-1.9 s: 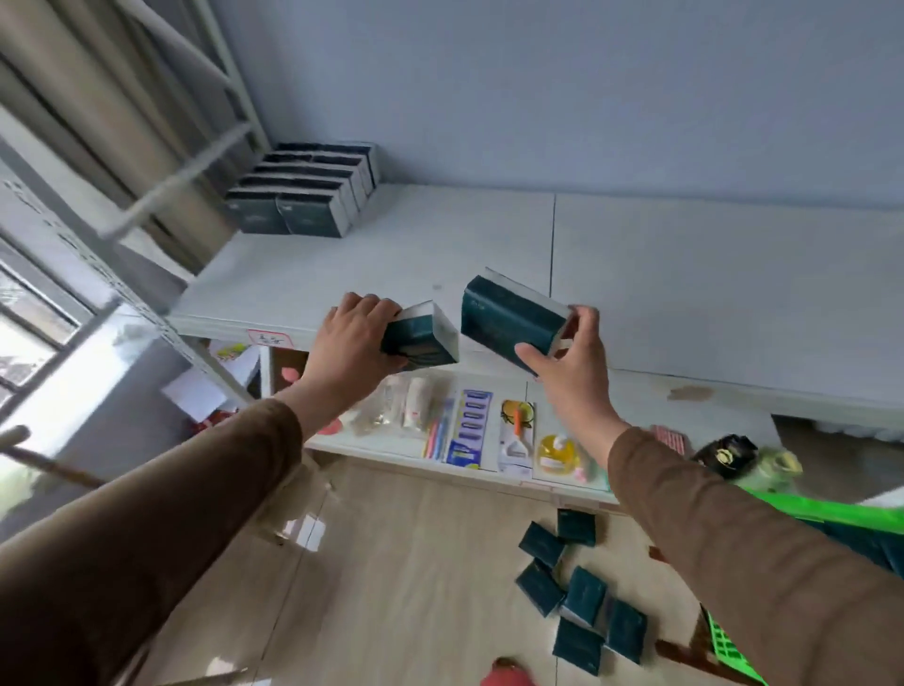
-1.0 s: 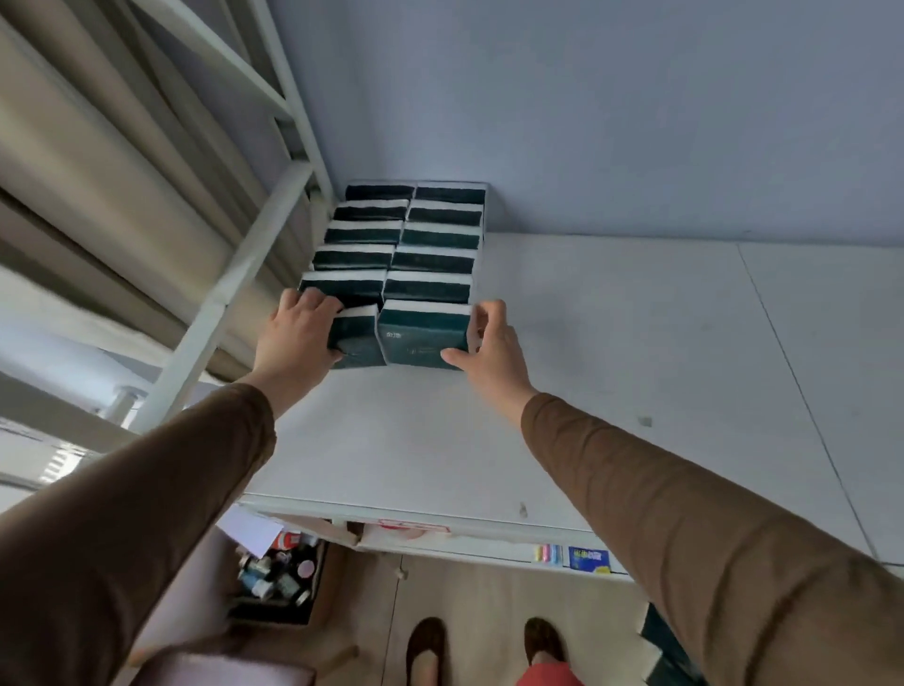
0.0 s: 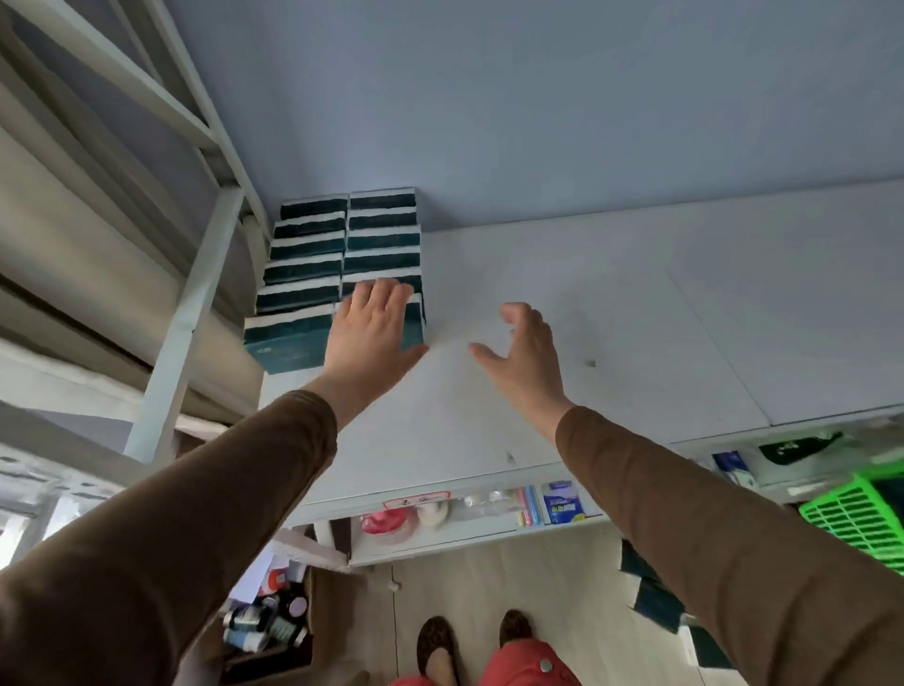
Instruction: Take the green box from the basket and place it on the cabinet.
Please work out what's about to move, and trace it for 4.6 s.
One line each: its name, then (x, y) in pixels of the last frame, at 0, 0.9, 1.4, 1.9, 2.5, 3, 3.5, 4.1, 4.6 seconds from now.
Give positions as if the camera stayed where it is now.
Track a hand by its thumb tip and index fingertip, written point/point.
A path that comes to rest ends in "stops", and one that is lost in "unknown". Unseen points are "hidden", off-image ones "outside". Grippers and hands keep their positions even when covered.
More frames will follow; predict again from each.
dark green box: hidden outside outside outside outside outside (662, 369) (491, 216) (461, 207)
dark green box: hidden outside outside outside outside outside (831, 333) (578, 212) (527, 192)
left hand: (428, 343)/(407, 289) outside outside (895, 509)/outside outside outside (646, 392)/(641, 346) (477, 231)/(475, 195) (447, 224)/(447, 191)
right hand: (475, 346)/(503, 314) outside outside outside outside outside (811, 346)/(830, 308) (577, 224)/(592, 200) (529, 207)/(541, 182)

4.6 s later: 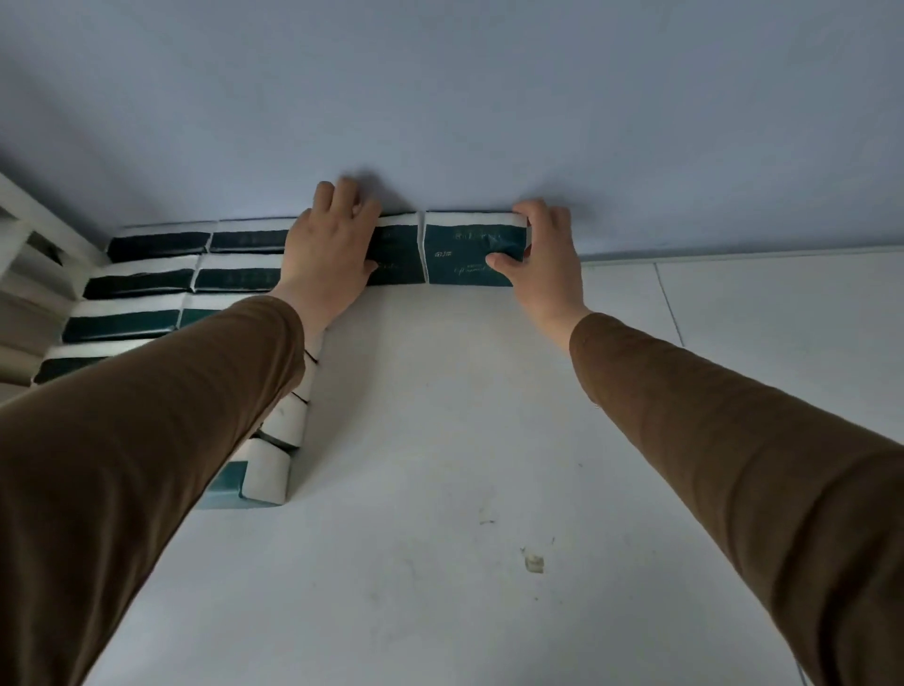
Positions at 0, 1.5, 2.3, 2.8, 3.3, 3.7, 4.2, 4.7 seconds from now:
dark green box: (475, 249) (467, 226) stops
dark green box: outside outside outside outside outside outside outside (483, 504)
dark green box: outside outside outside outside outside outside outside (704, 495)
left hand: (363, 273)/(359, 226) outside outside outside outside outside outside (448, 504)/(444, 443)
right hand: (490, 257)/(513, 218) outside outside outside outside outside outside (698, 510)/(772, 443)

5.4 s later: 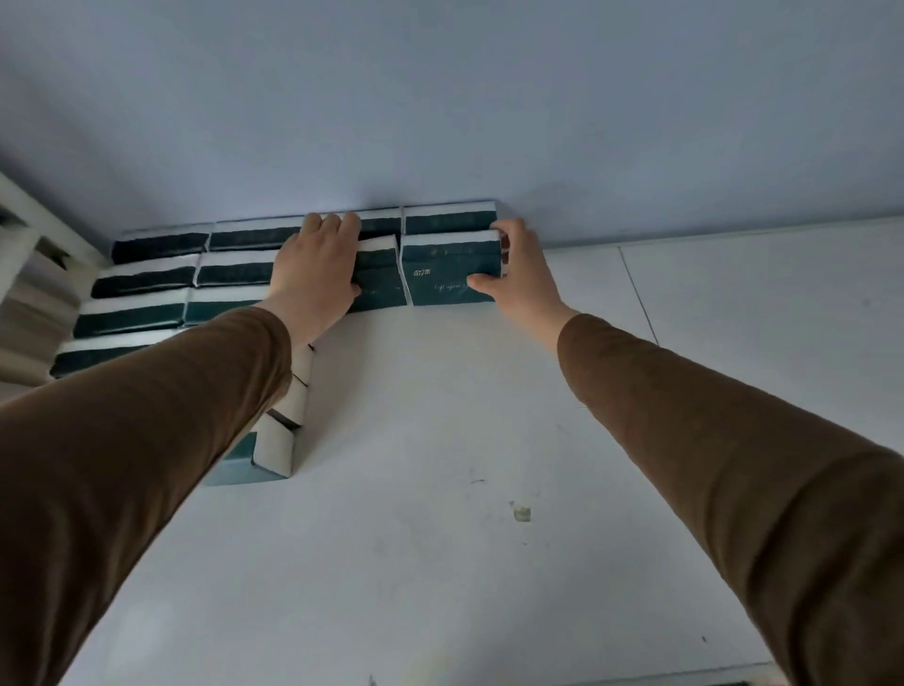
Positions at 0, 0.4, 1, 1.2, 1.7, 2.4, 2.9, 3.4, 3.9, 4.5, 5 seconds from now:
dark green box: outside outside outside outside outside outside outside outside outside outside (463, 453)
dark green box: outside outside outside outside outside outside outside outside outside outside (640, 457)
left hand: (356, 291)/(350, 232) (352, 302)/(358, 246) (579, 528)/(589, 477) (782, 676)/(798, 618) outside outside outside outside outside outside (439, 445)/(429, 392)
right hand: (468, 281)/(492, 237) (469, 288)/(499, 243) (728, 566)/(742, 522) outside outside outside outside outside outside outside (633, 454)/(663, 389)

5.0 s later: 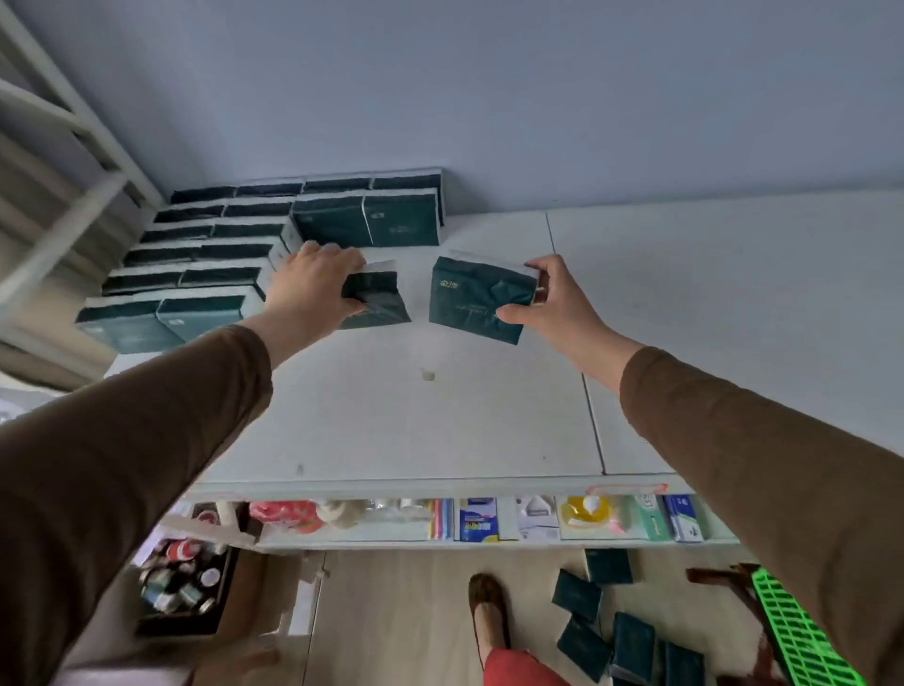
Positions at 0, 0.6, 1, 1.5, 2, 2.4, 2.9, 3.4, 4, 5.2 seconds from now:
dark green box: (370, 297) (338, 239) (336, 236) (331, 225) stops
dark green box: (482, 297) (400, 236) (399, 237) (400, 224) stops
dark green box: (863, 616) (863, 616) (863, 616) (863, 616) (863, 616) (863, 616) (864, 623) (874, 636) outside (330, 256)
dark green box: outside outside outside outside outside outside outside outside outside (401, 254)
left hand: (363, 305)/(359, 269) (331, 247)/(328, 210) (326, 250)/(324, 213) (486, 336)/(488, 300) (836, 566)/(837, 521) outside (847, 605)/(861, 602) (872, 603)/(870, 608) (882, 598)/(865, 527) (323, 275)/(320, 232)
right hand: (494, 313)/(522, 273) (411, 245)/(436, 221) (408, 251)/(444, 228) (567, 360)/(579, 329) outside outside outside outside outside (410, 267)/(437, 244)

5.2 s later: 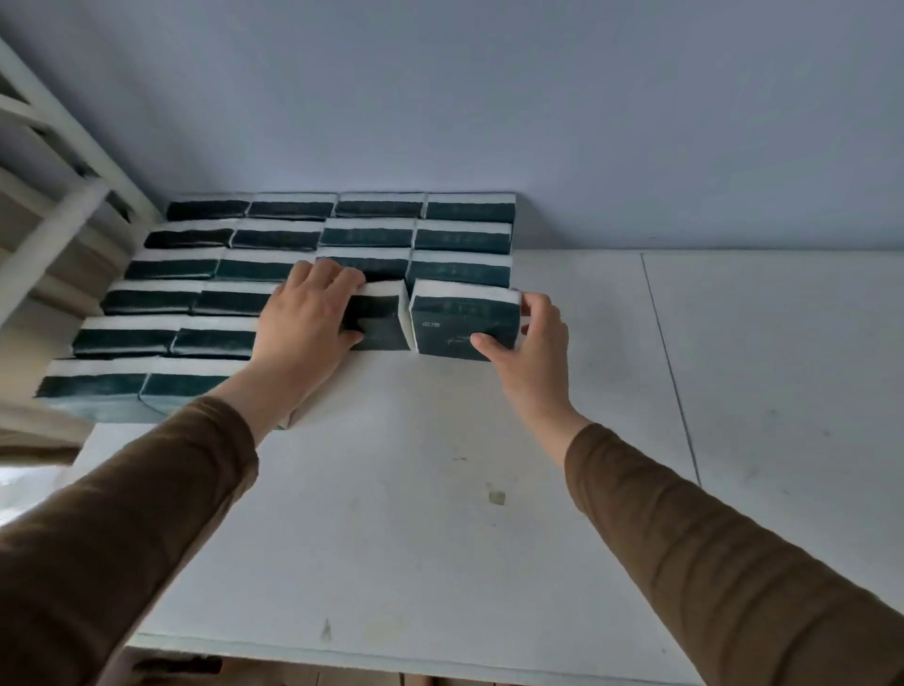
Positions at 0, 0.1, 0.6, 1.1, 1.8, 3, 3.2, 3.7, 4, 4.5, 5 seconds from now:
dark green box: outside outside outside outside outside outside outside outside outside (393, 388) (358, 353)
dark green box: outside outside outside outside outside outside outside outside outside (504, 408) (454, 356)
left hand: (359, 337)/(358, 282) (361, 337)/(361, 283) (375, 347)/(373, 282) (770, 611)/(795, 533) outside outside outside outside outside/(553, 662) (383, 404)/(376, 351) (357, 369)/(347, 319)
right hand: (475, 336)/(511, 305) (465, 336)/(510, 306) (475, 358)/(528, 314) outside outside outside outside outside outside (535, 431)/(563, 396) (455, 370)/(507, 342)

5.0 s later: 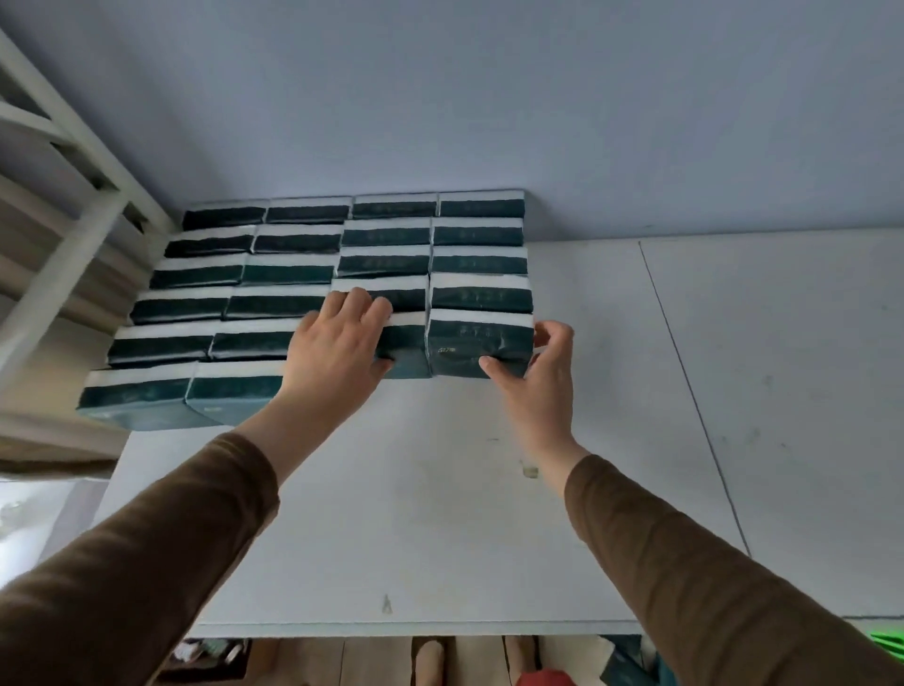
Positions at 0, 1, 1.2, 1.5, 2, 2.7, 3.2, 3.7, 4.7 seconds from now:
dark green box: outside outside outside outside outside outside outside (733, 672) (390, 384)
dark green box: outside outside outside outside outside outside outside outside (480, 382)
left hand: (391, 362)/(380, 314) outside outside outside outside outside outside outside/(683, 621) (382, 401)/(371, 356)
right hand: (483, 357)/(530, 327) outside outside outside outside outside outside outside (481, 398)/(535, 370)

